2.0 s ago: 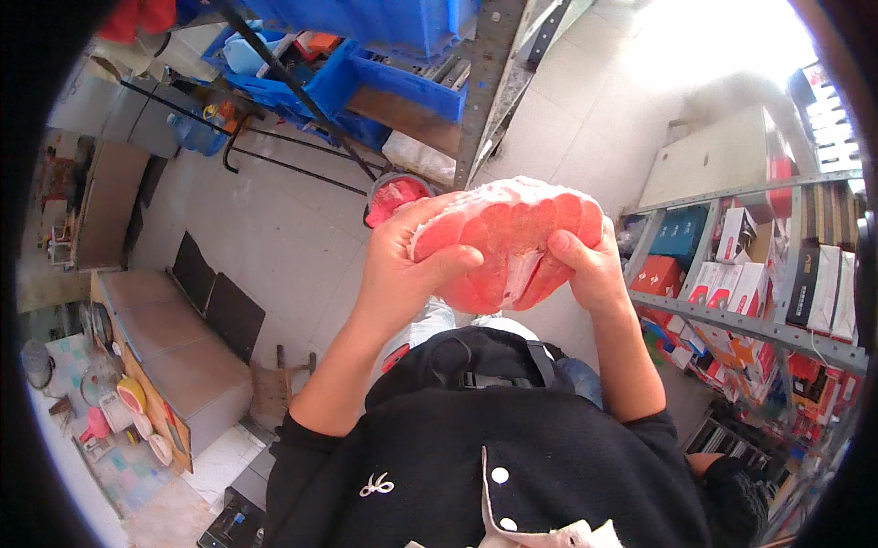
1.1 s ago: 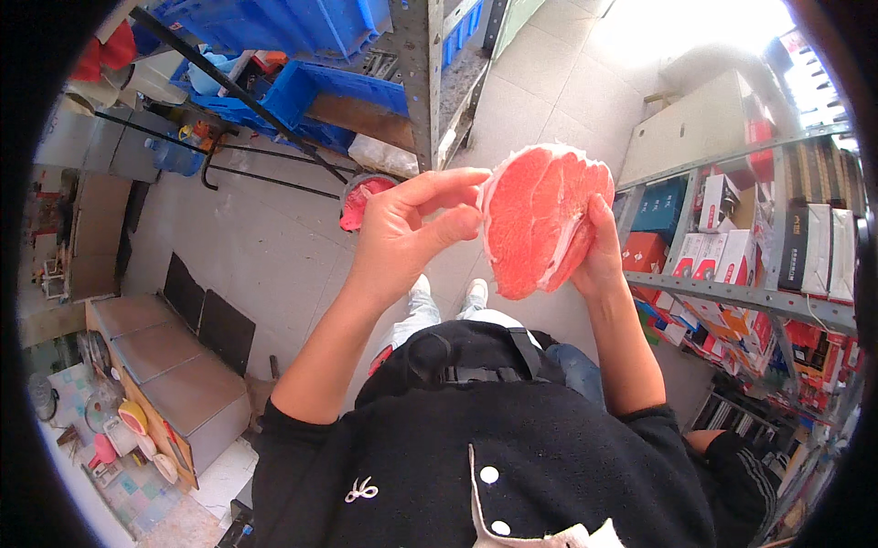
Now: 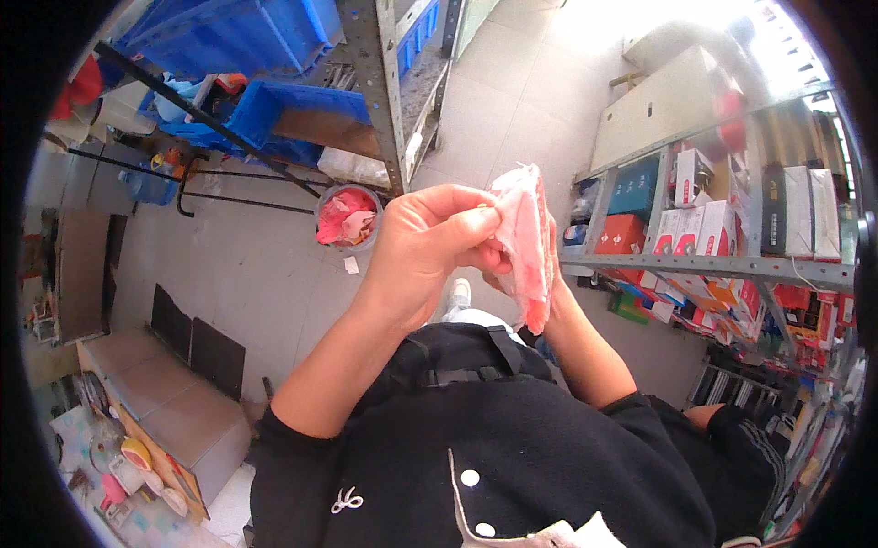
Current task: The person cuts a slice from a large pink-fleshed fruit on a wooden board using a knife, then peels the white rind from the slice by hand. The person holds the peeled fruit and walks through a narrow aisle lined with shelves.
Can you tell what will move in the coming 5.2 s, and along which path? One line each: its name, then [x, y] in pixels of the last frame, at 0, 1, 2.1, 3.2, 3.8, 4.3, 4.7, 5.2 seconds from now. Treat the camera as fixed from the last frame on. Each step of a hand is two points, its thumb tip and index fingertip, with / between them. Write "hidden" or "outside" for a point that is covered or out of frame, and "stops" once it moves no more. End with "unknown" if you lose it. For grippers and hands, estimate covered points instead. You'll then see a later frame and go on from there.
peeled pink pomelo half: [525, 244] [570, 234] [540, 246] [508, 240] [485, 214] [485, 212] [479, 219] [479, 222]
scrap of white pomelo pith: [495, 207] [473, 207] hidden hidden hidden hidden hidden hidden
left hand: [485, 211]/[499, 211] [461, 194]/[466, 225] [506, 245]/[493, 254] [451, 249]/[477, 256] [446, 236]/[459, 231] [443, 233]/[464, 219] [449, 239]/[463, 226] [454, 242]/[469, 235]
right hand: [559, 201]/[491, 198] [588, 204]/[519, 186] [583, 203]/[521, 187] [541, 208]/[523, 185] [513, 180]/[519, 161] [506, 217]/[492, 170] [498, 223]/[488, 172] [494, 220]/[477, 179]

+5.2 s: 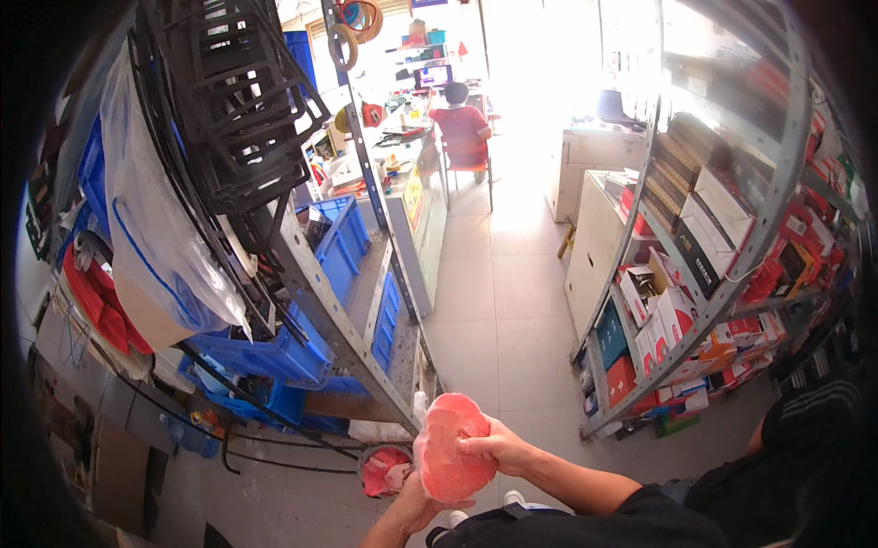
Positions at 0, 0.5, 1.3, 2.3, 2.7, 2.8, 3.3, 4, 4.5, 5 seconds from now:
peeled pink pomelo half: [456, 447] [445, 456] [491, 388] [498, 436] [527, 435] [520, 437] [489, 442] [477, 454] [491, 445] [486, 448]
scrap of white pomelo pith: hidden hidden [437, 454] [399, 395] hidden hidden hidden hidden hidden hidden
left hand: [443, 463]/[459, 456] [448, 462]/[465, 448] [433, 453]/[437, 448] [402, 404]/[398, 402] [348, 460]/[351, 458] [342, 457]/[340, 455] [439, 457]/[438, 434] [452, 447]/[447, 414] [479, 455]/[442, 398] [473, 454]/[459, 413]
right hand: [458, 443]/[445, 422] [453, 450]/[442, 417] [497, 389]/[463, 376] [493, 419]/[458, 435] [527, 423]/[497, 435] [524, 425]/[495, 433] [501, 444]/[504, 423] [496, 458]/[501, 436] [497, 452]/[505, 430] [483, 460]/[502, 430]

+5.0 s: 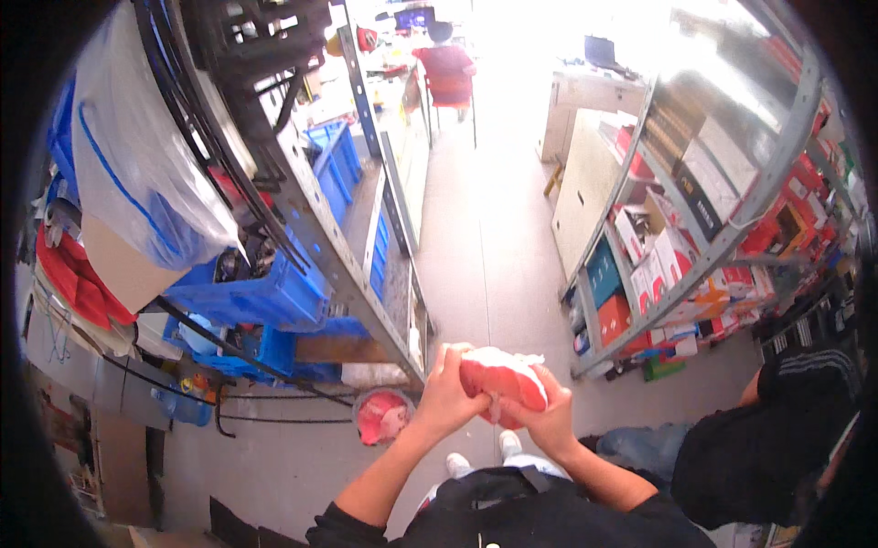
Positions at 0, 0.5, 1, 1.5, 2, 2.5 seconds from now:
peeled pink pomelo half: [502, 384] [506, 370] [524, 308] [564, 206] [523, 117] [508, 90]
left hand: [488, 391]/[471, 346] [481, 376]/[472, 336] [512, 318]/[498, 295] [547, 214]/[550, 201] [494, 101]/[510, 110] [484, 78]/[497, 82]
right hand: [501, 397]/[518, 362] [512, 378]/[516, 346] [530, 310]/[546, 287] [570, 203]/[573, 192] [530, 117]/[532, 115] [516, 89]/[514, 92]

